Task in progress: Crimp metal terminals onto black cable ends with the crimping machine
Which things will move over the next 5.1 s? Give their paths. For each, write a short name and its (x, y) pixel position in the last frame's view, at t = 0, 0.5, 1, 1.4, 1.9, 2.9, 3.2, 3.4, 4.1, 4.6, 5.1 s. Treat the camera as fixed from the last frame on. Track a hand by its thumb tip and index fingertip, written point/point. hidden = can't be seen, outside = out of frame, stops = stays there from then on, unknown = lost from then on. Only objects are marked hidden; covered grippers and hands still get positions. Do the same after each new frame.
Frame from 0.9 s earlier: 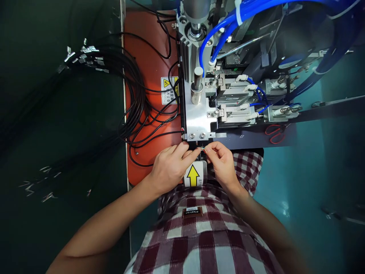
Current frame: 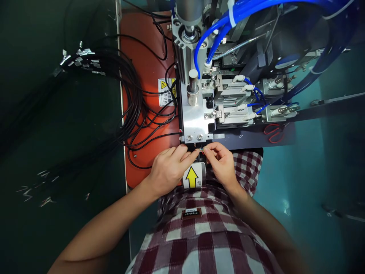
left hand: (191, 156)/(198, 149) (191, 156)/(198, 149) (191, 156)/(198, 149) (191, 157)/(197, 150) (188, 157)/(197, 151) (186, 157)/(196, 151) (185, 157)/(197, 152) (186, 156)/(198, 152) (191, 160)/(197, 151) (192, 161)/(199, 150) (176, 174)/(177, 156)

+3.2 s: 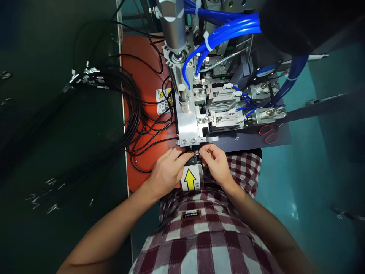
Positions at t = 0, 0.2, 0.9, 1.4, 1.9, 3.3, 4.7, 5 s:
black cable with metal terminal: (131, 158) (132, 158) (131, 159) (131, 158) (130, 164) (116, 140) hidden hidden
black cable with metal terminal: hidden hidden hidden hidden hidden hidden (123, 170) (122, 179)
left hand: (182, 160)/(194, 154) (183, 159)/(194, 154) (188, 163)/(193, 154) (189, 163)/(195, 153) (175, 177)/(174, 159) (113, 149)/(115, 142) (163, 186)/(167, 176) (185, 190)/(189, 170)
right hand: (200, 149)/(201, 154) (200, 149)/(201, 153) (199, 147)/(201, 153) (199, 148)/(201, 154) (200, 149)/(202, 154) (229, 155)/(226, 158) (191, 179)/(187, 176) (194, 174)/(191, 175)

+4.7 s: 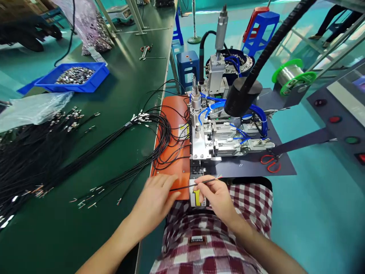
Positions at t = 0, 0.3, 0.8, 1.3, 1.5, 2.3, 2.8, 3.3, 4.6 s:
left hand: (177, 190)/(180, 184) (194, 193)/(198, 179) (206, 184)/(208, 185) (205, 180)/(206, 174) (204, 175)/(203, 179) (209, 181)/(208, 183) (208, 181)/(205, 183) (207, 179)/(203, 183) (208, 180)/(205, 180)
right hand: (199, 183)/(196, 183) (201, 182)/(199, 183) (213, 176)/(213, 180) (207, 180)/(208, 185) (205, 181)/(207, 186) (208, 176)/(209, 182) stops

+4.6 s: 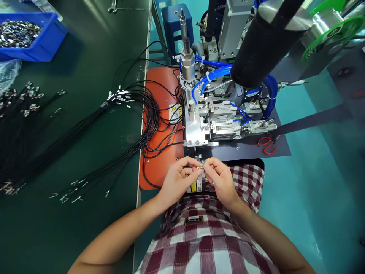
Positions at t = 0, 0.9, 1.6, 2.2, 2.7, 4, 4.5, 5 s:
black cable with metal terminal: (144, 165) (143, 174) stops
left hand: (205, 169)/(201, 168) (192, 161)/(197, 156) stops
right hand: (204, 164)/(206, 170) (203, 154)/(204, 159) (203, 154)/(204, 158) (203, 154)/(204, 159) (204, 154)/(204, 159) (204, 156)/(204, 157) (206, 153)/(207, 156) (201, 154)/(202, 156)

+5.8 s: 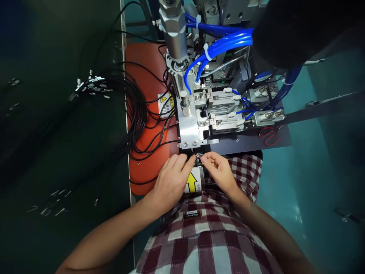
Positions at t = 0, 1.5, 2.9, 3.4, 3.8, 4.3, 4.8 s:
black cable with metal terminal: (132, 181) (131, 184) (132, 176) (135, 152) hidden hidden hidden
black cable with metal terminal: hidden hidden hidden hidden (112, 151) (132, 161) (145, 157)
left hand: (187, 168)/(195, 156) (189, 164)/(196, 155) (172, 176)/(170, 159) (169, 150)/(173, 140) (116, 165)/(118, 164) (106, 181)/(124, 170) (187, 202)/(188, 194)
right hand: (201, 157)/(202, 161) (202, 151)/(201, 156) (216, 150)/(210, 155) (220, 156)/(215, 159) (227, 157)/(221, 160) (216, 169)/(213, 176) (194, 227)/(193, 224)

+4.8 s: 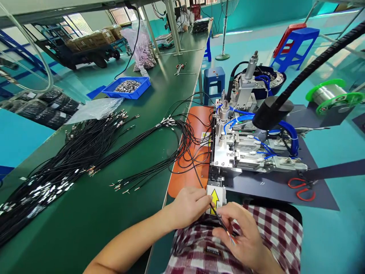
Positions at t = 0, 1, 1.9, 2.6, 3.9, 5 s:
left hand: (212, 204)/(212, 202) (222, 192)/(228, 188) (227, 190)/(223, 192) (226, 183)/(222, 185) (224, 184)/(222, 187) (225, 187)/(221, 190)
right hand: (215, 227)/(216, 215) (230, 189)/(227, 191) (230, 186)/(230, 191) (225, 188)/(225, 193) (226, 185)/(226, 191) (225, 186)/(226, 189)

